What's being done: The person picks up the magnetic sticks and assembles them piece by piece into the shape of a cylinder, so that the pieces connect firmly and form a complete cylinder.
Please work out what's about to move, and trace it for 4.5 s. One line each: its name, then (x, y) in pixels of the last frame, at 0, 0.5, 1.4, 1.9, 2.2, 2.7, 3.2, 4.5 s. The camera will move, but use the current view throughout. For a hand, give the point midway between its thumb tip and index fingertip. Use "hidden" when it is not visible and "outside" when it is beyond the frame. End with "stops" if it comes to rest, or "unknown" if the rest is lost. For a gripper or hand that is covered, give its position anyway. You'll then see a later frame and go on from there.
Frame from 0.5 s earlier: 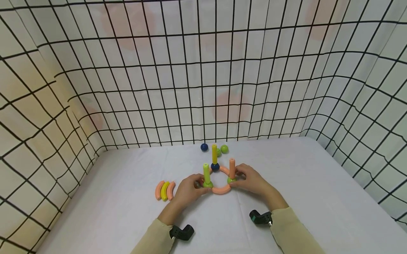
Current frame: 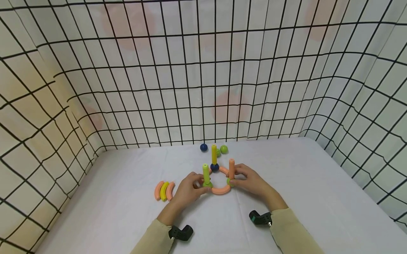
left hand: (213, 183) (212, 183) (213, 183) (212, 183) (209, 181) (206, 165) (204, 150) (209, 149)

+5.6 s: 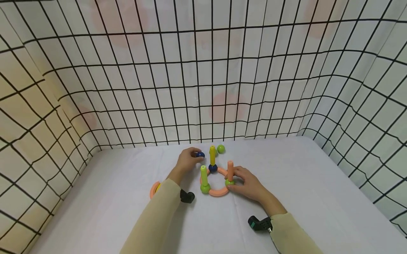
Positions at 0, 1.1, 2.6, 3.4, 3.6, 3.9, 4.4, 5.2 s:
dark blue magnetic ball: (200, 155) (204, 142) (212, 143) stops
left hand: (205, 154) (209, 140) (216, 141) (215, 143) (213, 143) (211, 143) (207, 147) (214, 149)

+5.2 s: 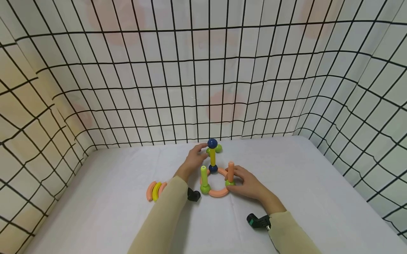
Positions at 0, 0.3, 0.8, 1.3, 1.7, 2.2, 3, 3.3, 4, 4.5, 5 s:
light green magnetic ball: (209, 151) (209, 152) (208, 154) (207, 156) (201, 154) (195, 154) (195, 157) (197, 159) (200, 163) stops
left hand: (211, 149) (211, 150) (212, 153) (211, 155) (205, 153) (198, 152) (197, 155) (199, 157) (203, 162) stops

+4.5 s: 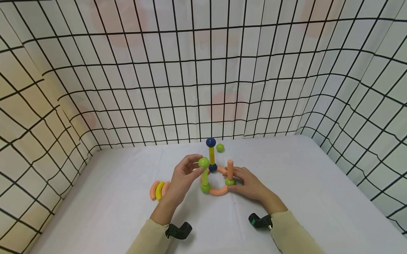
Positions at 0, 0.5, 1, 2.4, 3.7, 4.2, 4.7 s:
left hand: (206, 162) (206, 162) (207, 163) (182, 167) (159, 181) (158, 183) (159, 184)

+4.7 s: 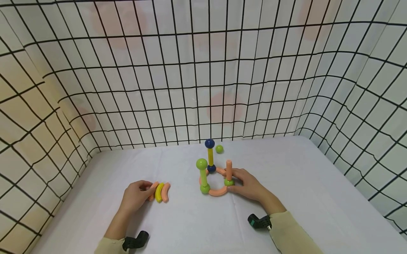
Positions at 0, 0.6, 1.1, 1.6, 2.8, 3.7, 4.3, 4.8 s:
curved pink magnetic stick: (153, 190) (147, 187) (145, 183) (151, 176) (176, 163) (192, 155) (198, 152) (198, 152)
left hand: (159, 186) (153, 182) (150, 178) (155, 171) (182, 158) (195, 150) (201, 147) (201, 147)

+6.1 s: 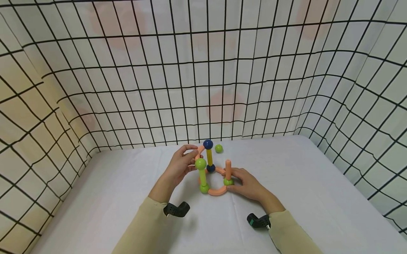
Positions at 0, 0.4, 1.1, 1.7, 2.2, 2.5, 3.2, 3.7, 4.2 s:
light green magnetic ball: (200, 164) (200, 164) (200, 164) (200, 164) (200, 164) (200, 164) (200, 164) (197, 162) (192, 159)
left hand: (201, 149) (199, 151) (196, 167) (203, 178) (206, 183) (208, 186) (208, 186) (206, 185) (202, 183)

